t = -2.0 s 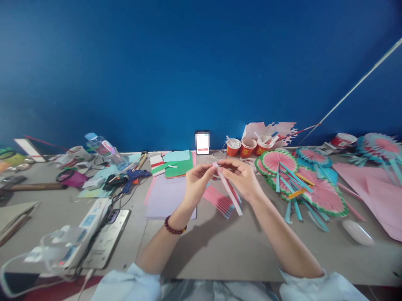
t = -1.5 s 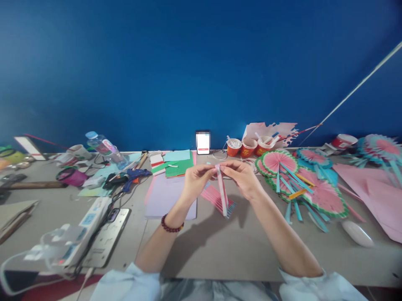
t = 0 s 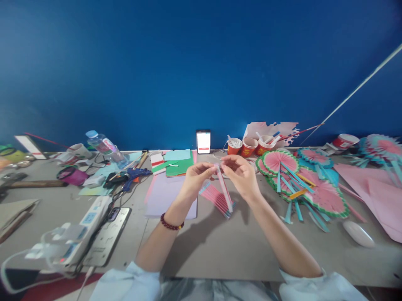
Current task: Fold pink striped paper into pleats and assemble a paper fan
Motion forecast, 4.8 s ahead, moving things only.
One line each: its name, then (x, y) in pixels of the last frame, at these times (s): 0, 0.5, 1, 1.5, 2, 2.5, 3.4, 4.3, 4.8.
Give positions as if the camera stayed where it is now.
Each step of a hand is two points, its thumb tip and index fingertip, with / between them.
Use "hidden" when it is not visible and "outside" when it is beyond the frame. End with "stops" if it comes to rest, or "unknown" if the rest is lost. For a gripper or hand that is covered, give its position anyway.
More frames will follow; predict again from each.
pink pleated paper with blue ends: (224, 187) (225, 190) (227, 194) (227, 196) (224, 196) (224, 197) (219, 197) stops
right hand: (222, 166)/(222, 161) (224, 172)/(213, 166) (223, 171)/(214, 167) (223, 170)/(216, 168) (223, 169)/(214, 168) (223, 170)/(219, 169) (225, 171)/(223, 174) stops

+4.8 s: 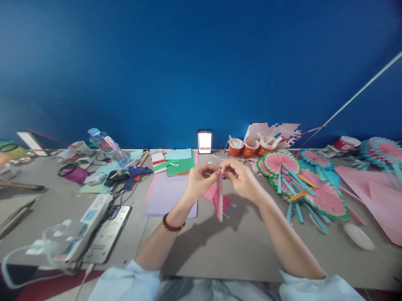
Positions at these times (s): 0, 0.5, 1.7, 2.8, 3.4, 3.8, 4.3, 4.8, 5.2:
pink pleated paper with blue ends: (220, 195) (227, 187) (213, 165) (221, 186) (224, 189) (223, 186) (228, 184) (225, 177) (224, 177)
left hand: (222, 173)/(220, 174) (218, 166)/(216, 168) (198, 156)/(199, 154) (223, 192)/(221, 186) (227, 176)/(228, 169) (220, 168)/(221, 166) (220, 169)/(219, 168) (218, 170)/(219, 169) (217, 171)/(220, 173)
right hand: (226, 172)/(223, 174) (224, 169)/(218, 168) (224, 176)/(219, 166) (224, 168)/(227, 157) (224, 166)/(225, 160) (224, 166)/(224, 163) (225, 166)/(222, 165) (225, 168)/(219, 165) (223, 169)/(219, 167)

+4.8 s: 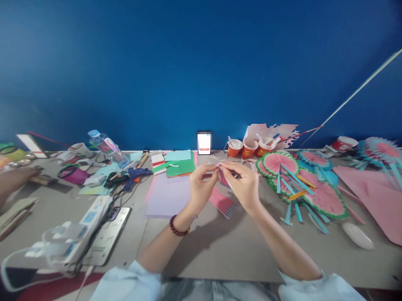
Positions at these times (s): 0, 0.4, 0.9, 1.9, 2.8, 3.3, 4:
pink pleated paper with blue ends: (224, 177) (223, 178) (222, 176) (222, 178) (192, 161) (211, 179) (211, 180)
white tape backing strip: hidden hidden hidden (216, 166) (254, 160) (226, 185) (239, 168)
left hand: (218, 171)/(219, 170) (216, 172)/(220, 174) (219, 173)/(220, 174) (212, 165)/(210, 167) (179, 151)/(177, 154) (203, 162)/(200, 163) (204, 162)/(200, 163)
right hand: (225, 169)/(219, 166) (223, 169)/(218, 168) (224, 169)/(218, 169) (224, 168)/(221, 166) (258, 151)/(258, 150) (239, 168)/(232, 172) (243, 166)/(240, 168)

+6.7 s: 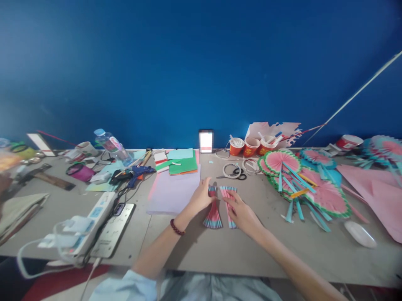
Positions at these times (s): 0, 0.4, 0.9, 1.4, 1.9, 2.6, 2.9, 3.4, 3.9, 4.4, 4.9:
pink pleated paper with blue ends: (214, 211) (217, 210) (217, 211) (217, 212) (218, 213) (218, 213) (218, 212) (214, 211) (212, 194) (211, 176) (210, 175)
pink pleated paper with blue ends: (229, 207) (230, 206) (235, 208) (245, 214) (245, 214) (247, 217) (248, 217) (247, 212) (244, 194) (233, 171) (233, 175)
left hand: (217, 198)/(213, 180) (217, 198)/(216, 187) (223, 199)/(221, 188) (221, 191)/(220, 190) (222, 191)/(218, 189) (217, 189)/(215, 183) (220, 195)/(209, 183) (218, 196)/(216, 181) (218, 178)/(218, 176) (218, 159)/(216, 160) (216, 159)/(214, 160)
right hand: (232, 208)/(223, 200) (229, 206)/(222, 201) (230, 205)/(225, 197) (236, 197)/(230, 193) (231, 194)/(232, 191) (236, 193)/(237, 187) (239, 199)/(250, 190) (238, 198)/(237, 187) (235, 179)/(231, 170) (229, 153)/(222, 154) (229, 154)/(221, 156)

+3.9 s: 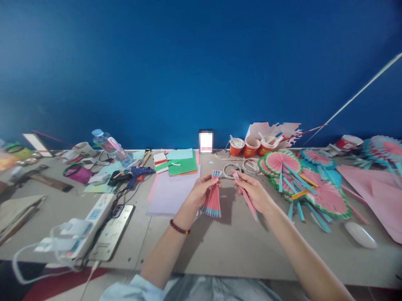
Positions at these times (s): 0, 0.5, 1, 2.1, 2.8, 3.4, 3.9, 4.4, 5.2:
pink pleated paper with blue ends: (213, 196) (212, 177) (211, 177) (226, 182) (228, 184) (227, 184) (227, 184) (227, 184) (221, 171)
pink pleated paper with blue ends: (246, 196) (235, 174) (236, 178) (234, 182) (237, 184) (236, 185) (235, 185) (235, 186) (227, 173)
left hand: (219, 180)/(218, 177) (219, 160)/(217, 161) (217, 160)/(215, 162) (226, 169)/(225, 164) (228, 169)/(227, 165) (227, 169)/(226, 165) stops
right hand: (236, 180)/(232, 171) (230, 155)/(223, 155) (230, 156)/(222, 158) (231, 161)/(235, 159) (232, 161)/(236, 167) (229, 165)/(229, 165) (229, 166)/(225, 164) (229, 168)/(224, 165) (231, 172)/(227, 171)

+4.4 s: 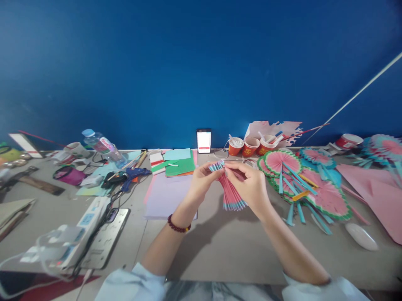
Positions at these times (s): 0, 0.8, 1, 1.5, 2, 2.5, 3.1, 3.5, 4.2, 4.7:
pink pleated paper with blue ends: (227, 188) (221, 175) (221, 175) (219, 176) (224, 180) (223, 180) (223, 181) (222, 179) (220, 178) (220, 182)
pink pleated paper with blue ends: (236, 190) (228, 176) (227, 177) (226, 179) (230, 184) (230, 185) (230, 186) (228, 183) (225, 182) (226, 186)
left hand: (225, 170)/(224, 165) (225, 174)/(224, 167) (224, 174)/(224, 167) (220, 169)/(218, 162) (221, 168)/(219, 162) (221, 168)/(219, 163) (224, 171)/(222, 165) (220, 169)/(220, 165) (217, 168)/(216, 164) (217, 165)/(215, 163)
right hand: (229, 171)/(224, 167) (231, 175)/(228, 174) (232, 175)/(228, 173) (229, 175)/(220, 168) (232, 175)/(222, 167) (231, 173)/(221, 166) (233, 174)/(221, 167) (232, 174)/(220, 168) stops

